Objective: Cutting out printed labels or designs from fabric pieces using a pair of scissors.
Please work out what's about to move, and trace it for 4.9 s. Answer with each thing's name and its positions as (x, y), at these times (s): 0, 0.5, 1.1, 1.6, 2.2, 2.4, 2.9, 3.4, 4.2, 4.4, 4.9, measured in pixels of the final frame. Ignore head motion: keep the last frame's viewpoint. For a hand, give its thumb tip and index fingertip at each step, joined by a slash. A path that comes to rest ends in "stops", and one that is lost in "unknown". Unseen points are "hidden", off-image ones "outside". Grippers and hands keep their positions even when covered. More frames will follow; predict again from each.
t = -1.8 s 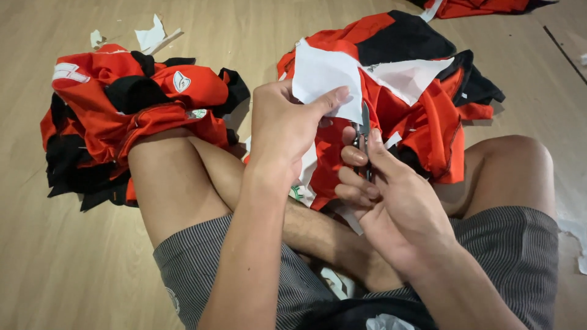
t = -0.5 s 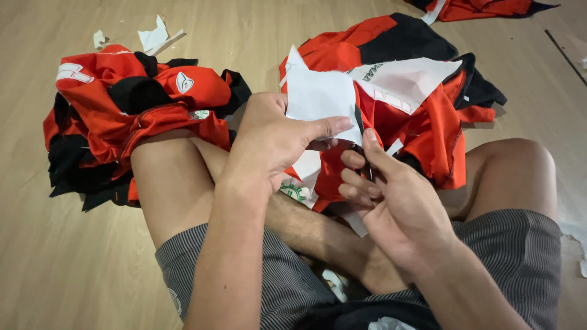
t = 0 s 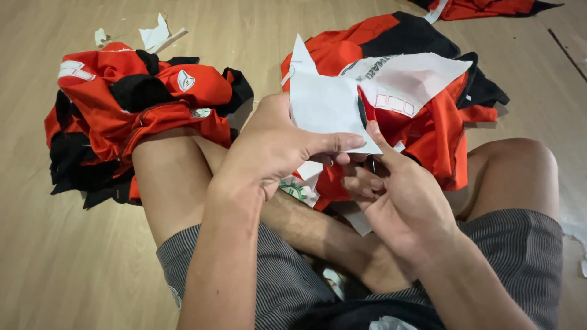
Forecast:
black thread snips: (365, 128) (365, 122) (369, 127) (415, 112) (380, 105) (374, 98) (422, 80) (442, 120) (460, 112) (424, 98) (372, 126)
red and black garment with embroidered lettering: (394, 99) (394, 99) (392, 97) (376, 103) (391, 92) (389, 93) (369, 108) (374, 104) (381, 105) (378, 110) (375, 102)
large white backing piece: (327, 105) (326, 124) (315, 94) (303, 84) (325, 92) (324, 90) (257, 88) (258, 115) stops
left hand: (351, 146)/(340, 122) (345, 167)/(340, 143) (312, 105)/(315, 109) (304, 88)/(311, 89) (321, 106)/(328, 100) (327, 110)/(332, 103) (285, 92)/(287, 103) (352, 116)/(336, 135) (370, 118)/(379, 103) (359, 100)/(355, 110) (351, 133)/(347, 138)
right hand: (376, 129)/(350, 141) (378, 120)/(346, 120) (387, 114)/(349, 121) (399, 117)/(406, 101) (369, 109)/(384, 94) (367, 109)/(383, 95) (425, 88)/(414, 99) (383, 143)/(413, 139) (414, 107)/(432, 119) (429, 82)/(411, 113) (373, 139)/(369, 117)

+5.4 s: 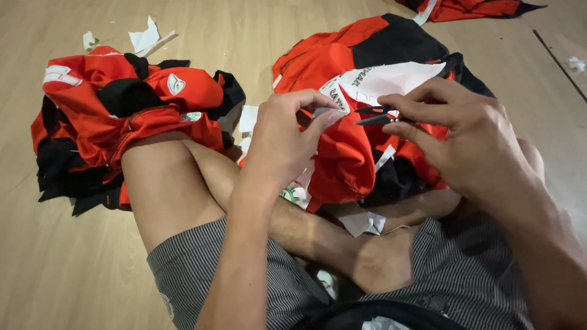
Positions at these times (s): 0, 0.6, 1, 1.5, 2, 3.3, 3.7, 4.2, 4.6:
black thread snips: (385, 115) (375, 110) (375, 117) (374, 119) (373, 113) (358, 124) (379, 100) (410, 91) (420, 107)
small white backing scrap: hidden hidden hidden hidden (322, 128) (326, 133) (318, 111) (338, 121) hidden
left hand: (337, 116)/(337, 113) (340, 126)/(345, 114) (344, 133)/(353, 121) (341, 131)/(347, 120) (318, 120)/(329, 105) (325, 125)/(335, 123) (316, 101)/(323, 100) (340, 107)/(346, 106) (343, 106)/(341, 102)
right hand: (391, 133)/(383, 105) (391, 128)/(373, 104) (393, 133)/(371, 115) (387, 133)/(371, 116) (392, 132)/(373, 107) (378, 133)/(360, 120) (393, 118)/(384, 93) (391, 95)/(385, 106) (392, 122)/(385, 129)

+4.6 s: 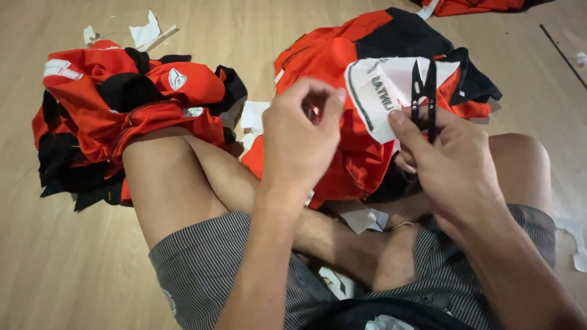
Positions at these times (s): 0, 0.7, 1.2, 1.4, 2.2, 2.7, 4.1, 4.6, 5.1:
black thread snips: (424, 103) (442, 105) (462, 107) (450, 105) (474, 81) (415, 108) (404, 125) (390, 122) (388, 124)
red and black garment with embroidered lettering: (371, 103) (376, 95) (380, 93) (381, 93) (375, 91) (379, 108) (381, 101) stops
small white backing scrap: hidden hidden (407, 131) (409, 127) (407, 119) (372, 91) (368, 94) (373, 94) (373, 94)
left hand: (345, 101)/(344, 97) (387, 141)/(403, 129) (389, 123)/(401, 124) (384, 122)/(390, 126) (402, 129)/(403, 111) (367, 84)/(372, 76) (355, 85)/(354, 88) (359, 87)/(359, 88) (360, 86)/(359, 90)
right hand: (395, 118)/(388, 125) (416, 130)/(431, 136) (418, 125)/(423, 122) (421, 119)/(425, 132) (423, 101)/(434, 81) (427, 125)/(422, 111) (410, 141)/(408, 127) (393, 138)/(400, 126) (394, 133)/(396, 127)

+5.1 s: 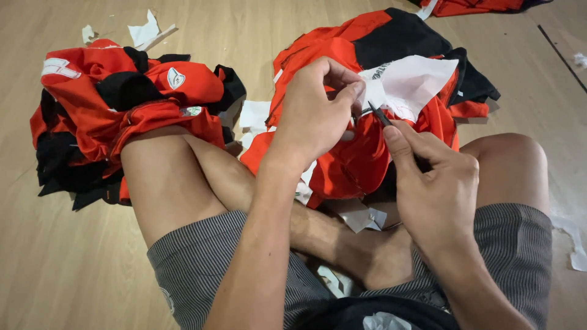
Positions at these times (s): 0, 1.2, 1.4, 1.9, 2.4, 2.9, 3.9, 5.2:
black thread snips: (387, 124) (398, 119) (398, 118) (400, 119) (400, 120) (426, 93) (443, 126) (452, 130)
small white backing scrap: (372, 94) (387, 102) (391, 102) (395, 104) (394, 105) (382, 77) hidden hidden
left hand: (359, 86)/(358, 90) (377, 93)/(376, 92) (379, 93)/(378, 91) (384, 95)/(381, 94) (384, 95)/(382, 93) (370, 73)/(371, 71) (367, 140)/(352, 156) (351, 73)/(339, 120)
right hand: (393, 134)/(395, 127) (418, 129)/(413, 127) (421, 127)/(416, 123) (423, 128)/(418, 122) (423, 127)/(418, 121) (438, 108)/(427, 114) (391, 161)/(407, 154) (412, 121)/(407, 133)

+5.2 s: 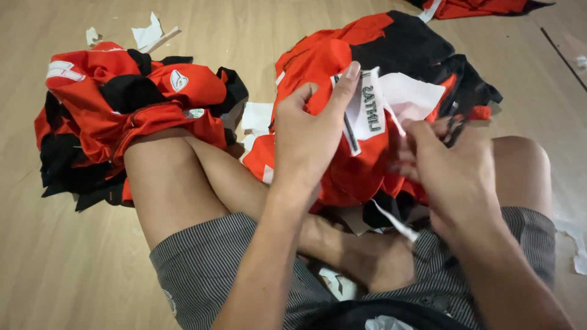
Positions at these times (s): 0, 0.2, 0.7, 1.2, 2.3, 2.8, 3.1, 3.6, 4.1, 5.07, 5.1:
black thread snips: (453, 131) (453, 125) (422, 39) (404, 94) (500, 125) (482, 135) (496, 137) (441, 112) (408, 150) (411, 132) (411, 132)
red and black garment with embroidered lettering: (371, 110) (370, 110) (357, 103) (354, 112) (367, 107) (366, 108) (369, 109) (367, 105) stops
left hand: (352, 74)/(341, 121) (364, 100)/(345, 118) (365, 115)/(324, 52) (362, 164)/(336, 126) (356, 81)/(356, 97) (358, 83)/(361, 91) (365, 83)/(353, 88) (377, 104)/(373, 106) (384, 99)/(375, 88) (390, 105)/(379, 96) (389, 106)/(379, 95)
right hand: (413, 122)/(408, 134) (411, 118)/(409, 128) (375, 61)/(391, 54) (364, 116)/(377, 113) (412, 136)/(459, 143) (403, 141)/(438, 157) (416, 143)/(453, 154) (452, 110)/(428, 135) (407, 144)/(391, 143) (415, 144)/(395, 142) (414, 144)/(395, 142)

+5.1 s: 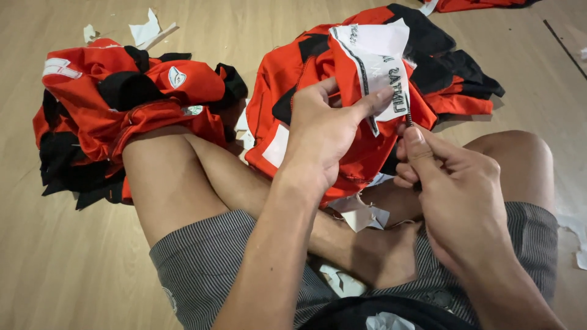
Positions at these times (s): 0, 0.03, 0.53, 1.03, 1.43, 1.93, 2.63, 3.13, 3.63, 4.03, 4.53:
left hand: (387, 97)/(376, 87) (386, 97)/(376, 87) (388, 104)/(379, 94) (390, 107)/(379, 99) (389, 104)/(382, 99) (390, 110)/(383, 105) (390, 113)/(384, 107) (388, 109)/(379, 105) (390, 111)/(381, 107) (388, 116)/(382, 109) (391, 119)/(382, 111)
right hand: (413, 136)/(393, 135) (412, 136)/(393, 134) (410, 137)/(405, 128) (408, 141)/(416, 124) (407, 140)/(412, 128) (407, 138)/(413, 124) stops

